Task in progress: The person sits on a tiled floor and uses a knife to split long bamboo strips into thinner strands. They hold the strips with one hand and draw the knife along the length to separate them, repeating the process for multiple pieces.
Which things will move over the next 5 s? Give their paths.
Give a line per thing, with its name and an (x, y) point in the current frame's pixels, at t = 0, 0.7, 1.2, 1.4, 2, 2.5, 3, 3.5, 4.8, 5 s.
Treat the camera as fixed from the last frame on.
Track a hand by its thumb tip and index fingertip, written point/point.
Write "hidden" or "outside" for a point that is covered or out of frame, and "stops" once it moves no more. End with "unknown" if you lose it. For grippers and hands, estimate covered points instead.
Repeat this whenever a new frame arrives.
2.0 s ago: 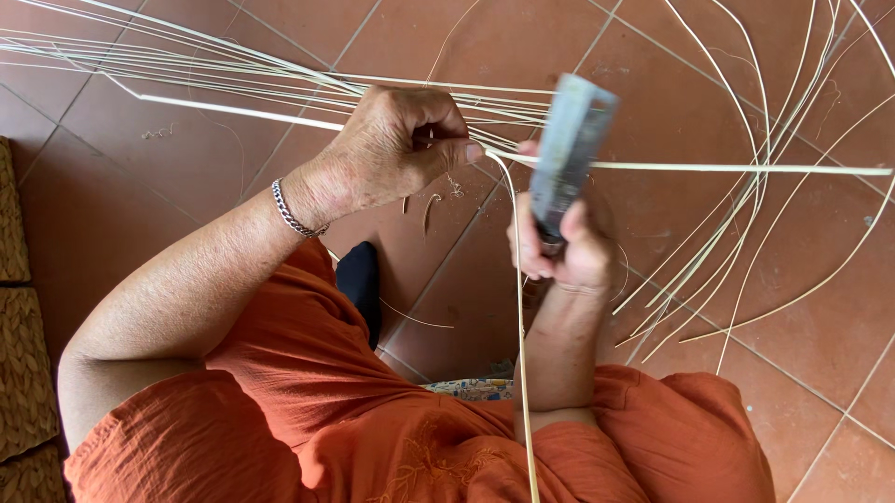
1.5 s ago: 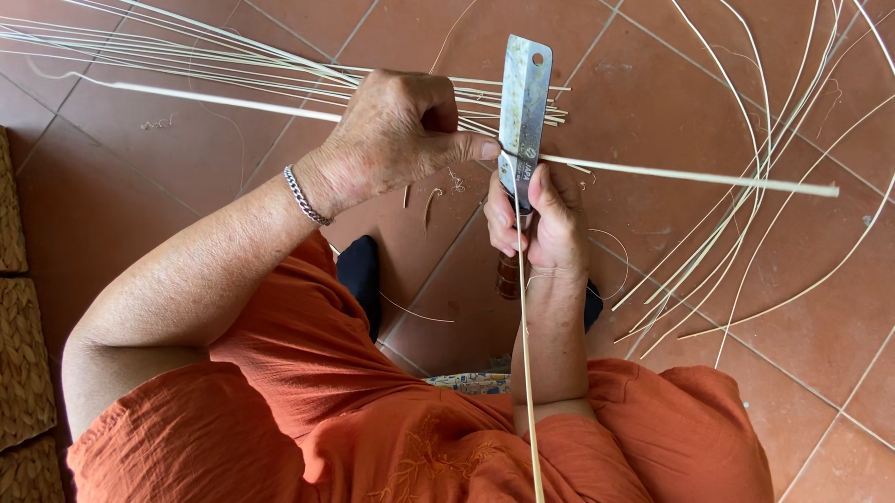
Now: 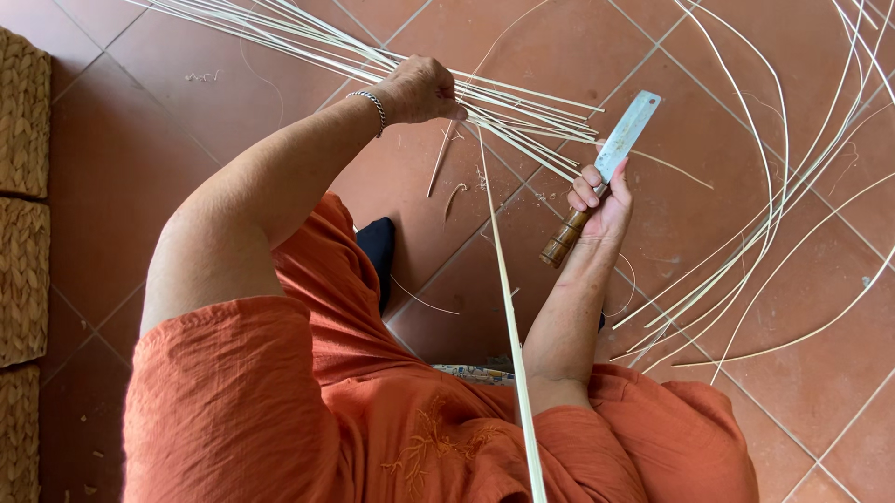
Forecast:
knife with wooden handle: (601, 175) (552, 158) (566, 252) (530, 381) (651, 353) (719, 221) (705, 193) (663, 179) (578, 160) (570, 160)
long bamboo strip: (473, 123) (530, 113) (551, 235) (519, 350) (594, 305) (542, 147) (524, 120) (529, 116) (478, 99) (477, 108)
left hand: (463, 120)/(444, 107) (512, 112)/(504, 110) (546, 217)/(521, 209) (522, 337)/(525, 305) (510, 188)/(494, 192) (540, 141)/(525, 140) (521, 114)/(518, 116) (519, 118)/(514, 110) (466, 99)/(469, 94) (465, 105)/(468, 99)
right hand: (632, 159)/(604, 143) (583, 150)/(537, 123) (606, 279)/(532, 237) (587, 393)/(508, 344) (683, 367)/(593, 353) (746, 226)/(718, 174) (734, 196)/(719, 148) (690, 206)/(650, 132) (603, 144)/(571, 123) (595, 142)/(565, 124)

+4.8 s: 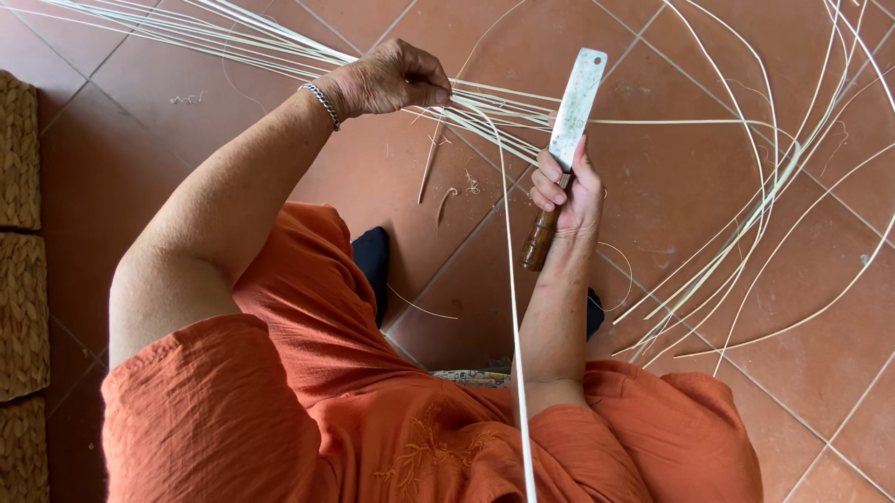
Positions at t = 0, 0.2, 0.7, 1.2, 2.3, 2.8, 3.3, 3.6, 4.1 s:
knife with wooden handle: (564, 156) (556, 157) (541, 149) (534, 186) (706, 196) (697, 171) (690, 175) (620, 172) (553, 150)
long bamboo strip: (459, 101) (460, 110) (484, 98) (521, 167) (520, 145) (497, 117) (479, 99) (499, 97) (509, 108)
left hand: (447, 102)/(449, 96) (447, 107)/(449, 101) (463, 101)/(467, 96) (509, 165)/(501, 161) (501, 126)/(489, 120) (486, 111)/(485, 103) (473, 97)/(473, 93) (483, 93)/(480, 89) (476, 98)/(476, 93)
right hand: (587, 139)/(554, 120) (580, 138)/(549, 121) (572, 137)/(530, 106) (570, 197)/(507, 197) (725, 217)/(693, 165) (721, 176)/(701, 131) (720, 174)/(707, 125) (649, 200)/(604, 117) (586, 148)/(536, 117)

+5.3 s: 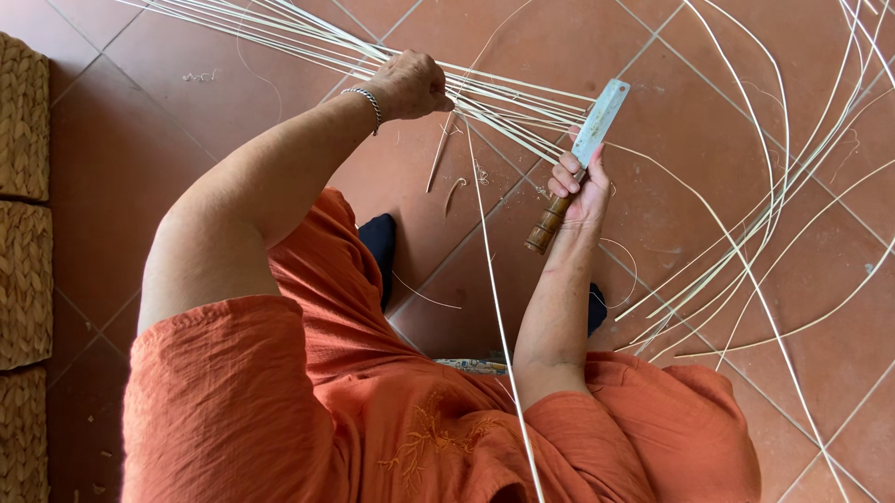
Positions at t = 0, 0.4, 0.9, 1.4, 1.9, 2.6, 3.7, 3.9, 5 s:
knife with wooden handle: (579, 163) (593, 163) (522, 146) (502, 149) (471, 161) (515, 172) (596, 181) (579, 157) (602, 161)
long bamboo strip: (461, 112) (467, 107) (551, 106) (574, 99) (576, 48) (516, 128) (577, 140) (580, 127) (515, 115)
left hand: (450, 108)/(433, 102) (445, 101)/(433, 96) (504, 109)/(492, 112) (551, 117)/(555, 90) (569, 66)/(569, 64) (346, 14)/(346, 16) (282, 68)/(278, 26) (411, 96)/(418, 40) (487, 121)/(495, 122)
right hand: (608, 142)/(576, 128) (618, 145)/(586, 122) (552, 127)/(516, 120) (522, 113)/(499, 120) (480, 128)/(460, 130) (519, 163)/(499, 152) (619, 162)/(602, 141) (602, 136)/(577, 113) (610, 146)/(605, 123)

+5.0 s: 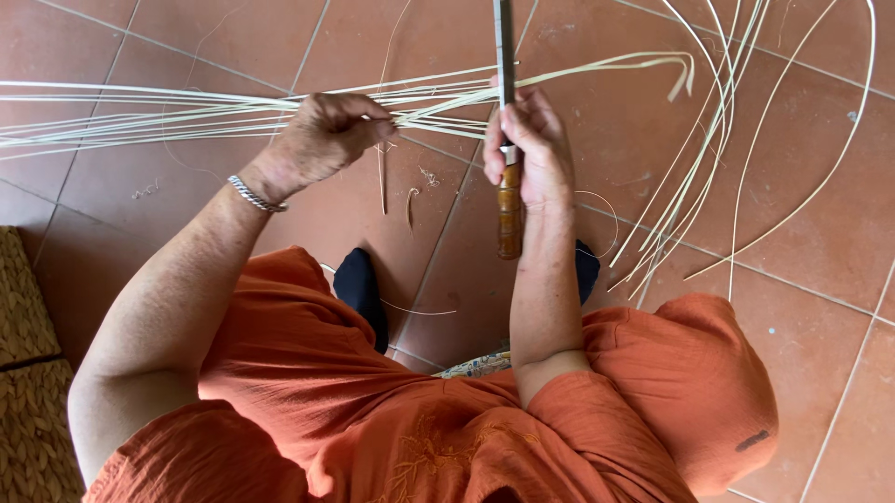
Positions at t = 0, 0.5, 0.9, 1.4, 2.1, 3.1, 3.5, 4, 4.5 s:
knife with wooden handle: (509, 126) (504, 118) (502, 122) (548, 119) (667, 146) (490, 122) (463, 131) (491, 130) (561, 122)
long bamboo strip: (406, 119) (414, 117) (427, 115) (366, 104) (266, 75) (403, 89) (412, 115) (412, 116) (366, 101)
left hand: (385, 135)/(394, 132) (385, 140)/(389, 122) (411, 130)/(415, 128) (344, 111)/(352, 102) (237, 75)/(238, 75) (388, 99)/(396, 85) (405, 121)/(412, 113) (407, 123)/(406, 120) (355, 103)/(359, 100)
right hand: (507, 109)/(496, 86) (502, 105)/(497, 95) (495, 113)/(493, 108) (557, 105)/(547, 84) (690, 124)/(685, 93) (491, 119)/(504, 53) (459, 126)/(458, 79) (487, 118)/(479, 111) (570, 103)/(556, 85)

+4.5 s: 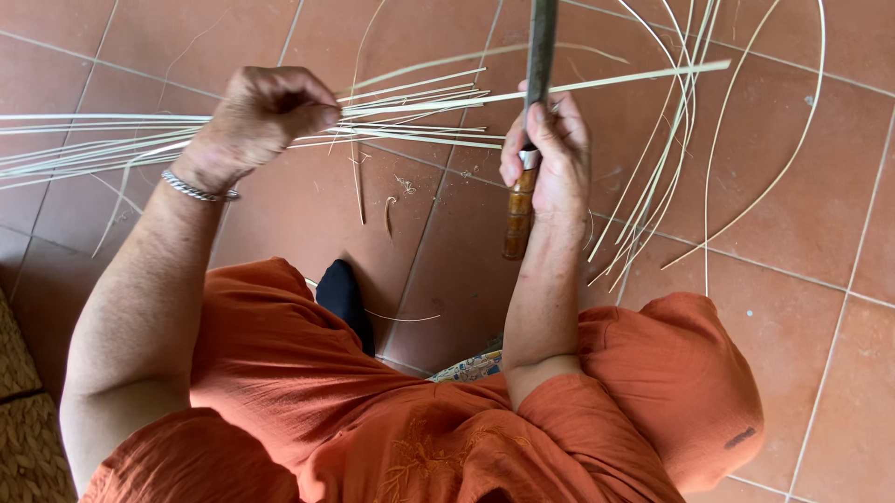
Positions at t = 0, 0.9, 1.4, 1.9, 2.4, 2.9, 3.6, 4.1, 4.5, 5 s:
knife with wooden handle: (533, 126) (443, 147) (529, 129) (620, 124) (443, 143) (474, 136) (575, 120) (573, 118) (475, 122) (588, 148)
long bamboo strip: (343, 115) (396, 131) (374, 114) (334, 104) (392, 108) (381, 113) (351, 100) (338, 90) (375, 99) (522, 116)
left hand: (332, 117)/(337, 114) (388, 141)/(396, 134) (366, 128)/(373, 122) (321, 109)/(325, 106) (383, 115)/(394, 112) (381, 123)/(389, 117) (345, 110)/(350, 103) (343, 94)/(345, 74) (355, 96)/(353, 99) unknown
right hand: (540, 107)/(526, 91) (447, 132)/(446, 132) (540, 112)/(527, 94) (642, 109)/(631, 91) (445, 139)/(440, 92) (473, 125)/(470, 113) (584, 109)/(576, 88) (565, 109)/(578, 66) (444, 125)/(456, 92) unknown

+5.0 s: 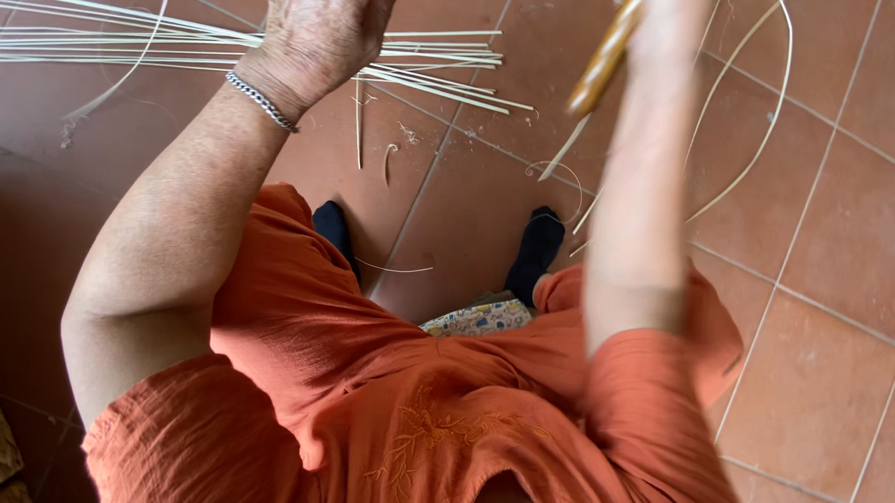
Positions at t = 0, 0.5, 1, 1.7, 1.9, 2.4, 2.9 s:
knife with wooden handle: (607, 117) (669, 150) (712, 174) (600, 159) (600, 153) (603, 155) (570, 72)
long bamboo strip: (547, 75) (635, 108) (696, 131) hidden hidden hidden hidden
thin tapered bamboo sliver: (358, 105) (358, 105) (358, 105) (336, 80) (311, 71) (216, 36) (313, 47)

